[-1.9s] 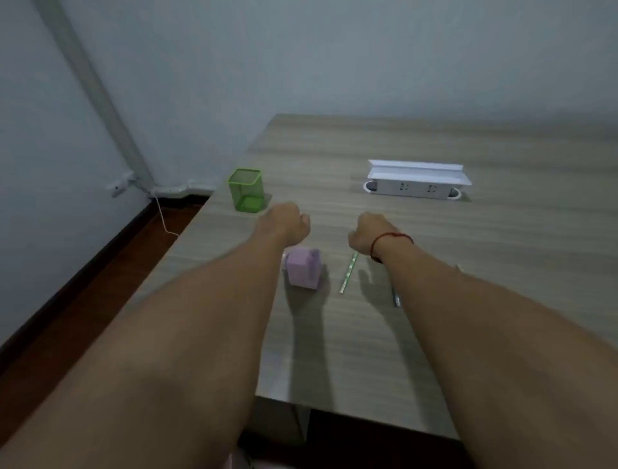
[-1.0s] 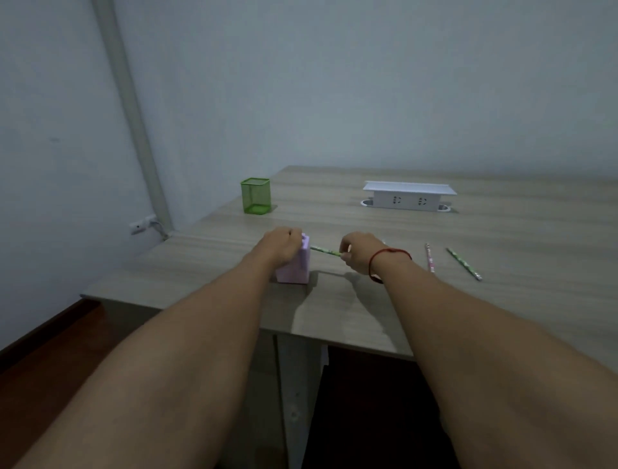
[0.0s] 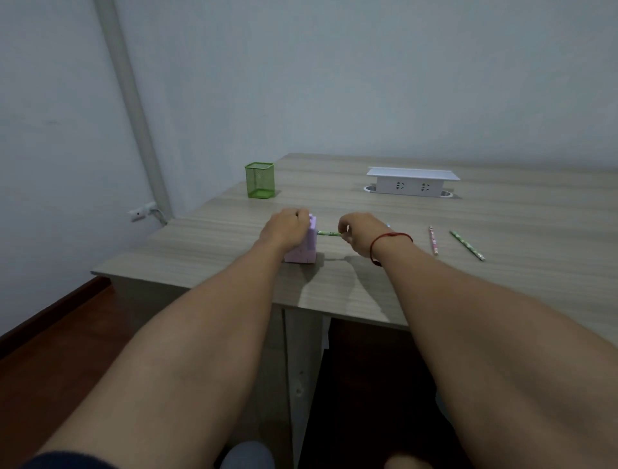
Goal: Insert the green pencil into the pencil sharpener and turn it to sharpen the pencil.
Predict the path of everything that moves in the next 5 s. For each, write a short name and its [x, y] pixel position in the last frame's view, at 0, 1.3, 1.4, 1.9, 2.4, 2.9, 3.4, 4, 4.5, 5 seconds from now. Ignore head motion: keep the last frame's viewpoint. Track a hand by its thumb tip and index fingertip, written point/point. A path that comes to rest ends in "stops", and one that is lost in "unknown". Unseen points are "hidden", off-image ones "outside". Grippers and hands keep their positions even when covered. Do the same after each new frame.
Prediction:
pink crank pencil sharpener: [303, 243] [295, 243] [294, 241] [292, 240] [290, 233] [290, 234] [291, 236] [292, 230] stops
green patterned pencil: [332, 234] [348, 228] [355, 231] [340, 226] [341, 230] [340, 230] [338, 224] stops
left hand: [300, 211]/[305, 221] [264, 233]/[275, 236] [271, 245]/[280, 244] [273, 248]/[275, 253] [263, 208]/[272, 202] [268, 240]/[272, 234] [274, 254]/[275, 254] [264, 209]/[272, 204] [268, 223]/[271, 225] [274, 251]/[274, 251]
right hand: [352, 233]/[344, 234] [297, 255]/[288, 217] [296, 256]/[292, 212] [293, 256]/[290, 219] [287, 249]/[291, 216] [287, 257]/[289, 206] [286, 255]/[284, 215] [286, 253]/[289, 214] [285, 254]/[287, 209] [286, 253]/[286, 215]

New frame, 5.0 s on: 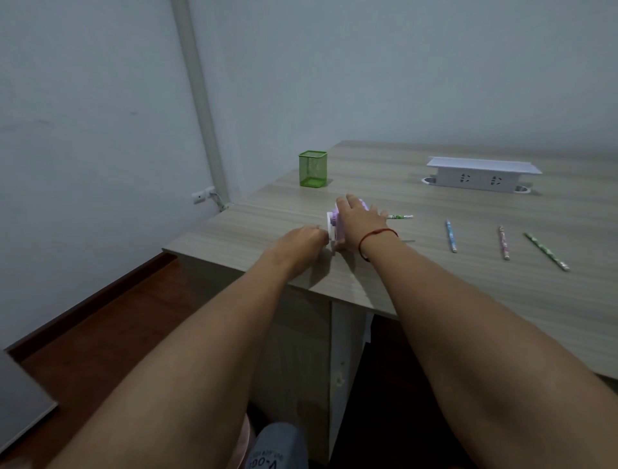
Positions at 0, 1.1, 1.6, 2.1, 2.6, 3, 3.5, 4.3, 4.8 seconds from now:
left hand: [325, 242]/[325, 241] [319, 226]/[328, 217] [322, 239]/[323, 242] [315, 214]/[318, 213] [320, 199]/[324, 194] [326, 220]/[321, 227] [322, 237]/[322, 238] [317, 190]/[322, 186] [323, 219]/[323, 218]
right hand: [336, 244]/[339, 205] [335, 243]/[339, 210] [334, 242]/[338, 207] [332, 241]/[337, 202] [337, 238]/[340, 206] [333, 241]/[339, 191] [331, 243]/[335, 203] [335, 240]/[339, 201] [336, 232]/[339, 202]

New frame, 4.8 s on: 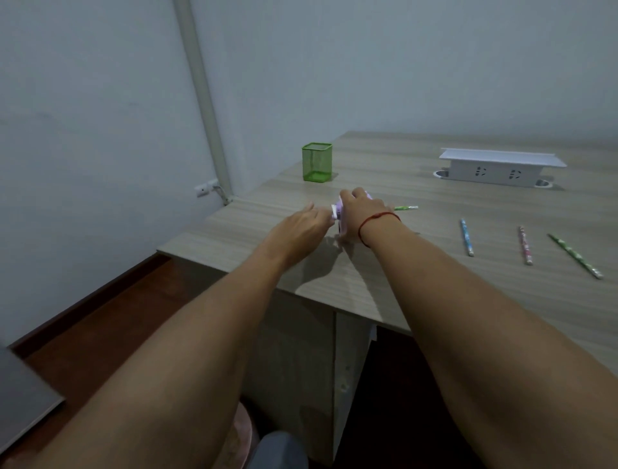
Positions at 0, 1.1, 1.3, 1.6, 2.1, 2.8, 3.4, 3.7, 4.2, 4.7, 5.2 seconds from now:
left hand: [326, 220]/[326, 218] [323, 186]/[327, 182] [324, 204]/[326, 202] [329, 223]/[326, 226] [316, 202]/[318, 203] [326, 233]/[325, 234] [326, 183]/[325, 183] [325, 205]/[325, 206] [326, 225]/[323, 223] [324, 222]/[324, 220] [350, 187]/[353, 198]
right hand: [340, 232]/[343, 199] [341, 234]/[346, 196] [339, 233]/[346, 197] [338, 231]/[345, 198] [335, 233]/[344, 197] [336, 230]/[344, 197] [341, 227]/[346, 195] [337, 228]/[344, 196] [338, 230]/[344, 197] [377, 216]/[371, 195] [381, 197]/[377, 199]

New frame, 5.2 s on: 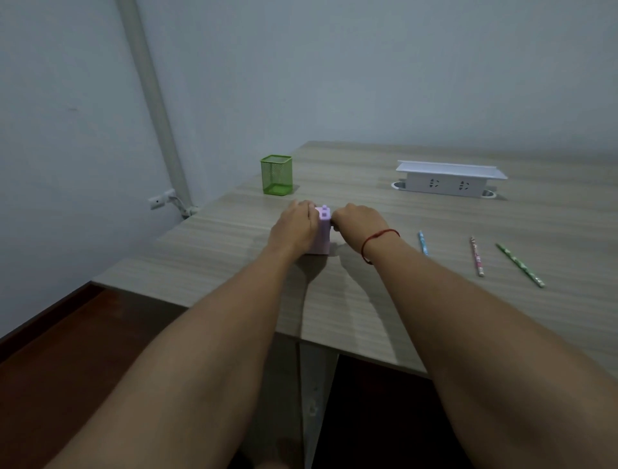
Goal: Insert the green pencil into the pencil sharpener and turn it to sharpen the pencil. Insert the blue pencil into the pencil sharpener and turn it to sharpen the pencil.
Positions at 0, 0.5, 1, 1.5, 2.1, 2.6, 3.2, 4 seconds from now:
pink crank pencil sharpener: [319, 231] [315, 231] [330, 237] [357, 246] stops
green patterned pencil: [360, 225] [361, 227] [389, 221] [450, 228] [453, 251] [455, 271] stops
blue patterned pencil: [423, 245] [423, 245] [423, 245] [423, 245] [423, 245] [396, 238] [399, 242] [378, 238]
left hand: [311, 206]/[314, 216] [305, 206]/[310, 215] [319, 210]/[323, 214] [346, 217]/[350, 221] [342, 218]/[349, 225] [341, 217]/[349, 222] [345, 217]/[352, 226] [346, 219]/[350, 222]
right hand: [342, 215]/[338, 216] [375, 214]/[371, 211] [390, 231]/[397, 227] [447, 234]/[452, 235] [449, 245]/[448, 241] [417, 241]/[413, 239] [430, 244]/[415, 238] [407, 236]/[390, 230]

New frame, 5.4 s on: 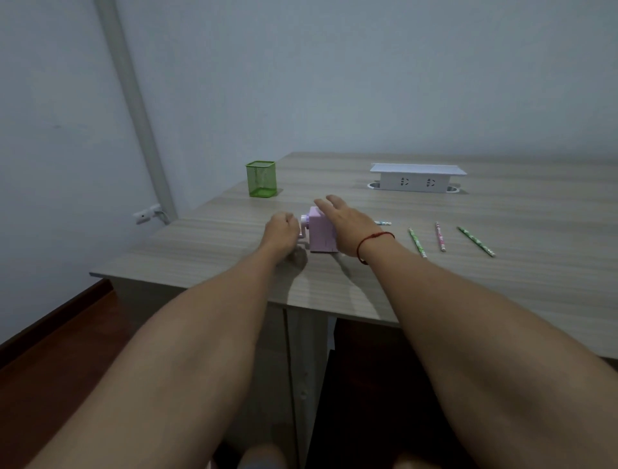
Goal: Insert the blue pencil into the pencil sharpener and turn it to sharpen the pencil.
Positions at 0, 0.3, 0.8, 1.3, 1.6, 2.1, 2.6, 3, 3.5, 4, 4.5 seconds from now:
blue patterned pencil: [380, 223] [370, 222] [368, 218] [368, 218] [367, 220] [366, 220] [364, 216] stops
left hand: [292, 220]/[301, 225] [298, 240]/[302, 246] [293, 245]/[295, 253] [293, 199]/[296, 203] [288, 222]/[298, 218] [293, 244]/[295, 245] [295, 228]/[294, 227] [285, 215]/[292, 213] [293, 216]/[298, 213] [298, 246]/[299, 245] [288, 218]/[292, 219]
right hand: [340, 237]/[319, 201] [312, 246]/[316, 199] [317, 246]/[314, 213] [316, 236]/[317, 212] [312, 245]/[317, 210] [313, 239]/[317, 209] [309, 244]/[312, 214] [311, 243]/[313, 211] [312, 240]/[316, 210] [309, 246]/[312, 206] [316, 239]/[314, 210]

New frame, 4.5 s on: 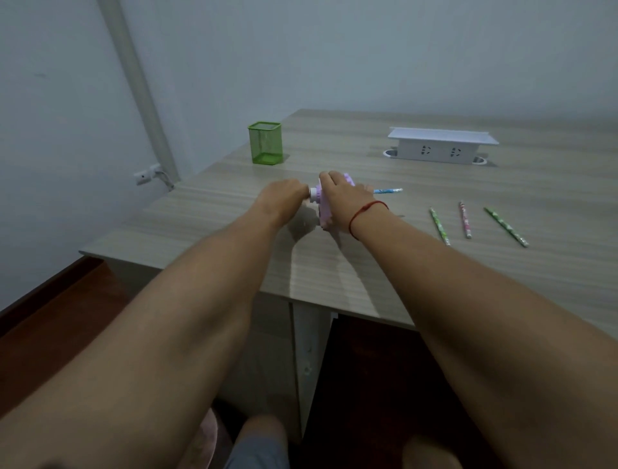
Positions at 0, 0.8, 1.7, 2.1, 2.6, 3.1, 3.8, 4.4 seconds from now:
left hand: [295, 194]/[300, 194] [304, 224]/[305, 218] [301, 169]/[303, 169] [304, 171]/[305, 172] [297, 202]/[302, 199] [306, 209]/[305, 212] [301, 174]/[304, 174] [306, 209]/[307, 208]
right hand: [326, 219]/[325, 185] [324, 219]/[325, 181] [321, 217]/[325, 180] [318, 198]/[325, 177] [320, 211]/[325, 178] [315, 213]/[322, 180] [318, 205]/[323, 176] [318, 208]/[324, 177]

